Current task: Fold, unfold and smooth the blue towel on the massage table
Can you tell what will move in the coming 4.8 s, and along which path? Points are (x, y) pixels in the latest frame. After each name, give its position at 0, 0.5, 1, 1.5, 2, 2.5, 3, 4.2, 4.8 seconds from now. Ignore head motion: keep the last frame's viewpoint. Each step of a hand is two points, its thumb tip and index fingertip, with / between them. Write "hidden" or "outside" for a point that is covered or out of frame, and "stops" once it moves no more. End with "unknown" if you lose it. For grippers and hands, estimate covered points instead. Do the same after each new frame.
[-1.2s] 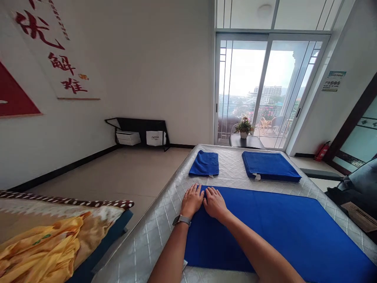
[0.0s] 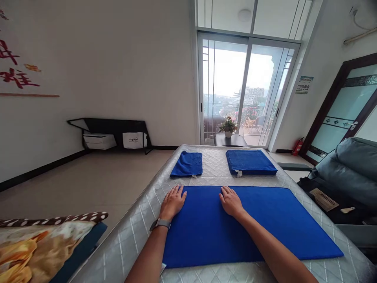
left hand: (185, 193)/(183, 186) (184, 194)/(182, 187) (184, 194)/(182, 187) (182, 195)/(181, 187) (183, 194)/(181, 187) (185, 193)/(183, 186) (185, 190)/(184, 186) (184, 185)/(187, 186) (187, 187)/(188, 187)
right hand: (220, 195)/(221, 188) (243, 194)/(243, 187) (260, 192)/(261, 186) (280, 191)/(279, 186) (280, 191)/(279, 186) (278, 191)/(275, 189) (196, 201)/(199, 189) (178, 202)/(181, 187) unknown

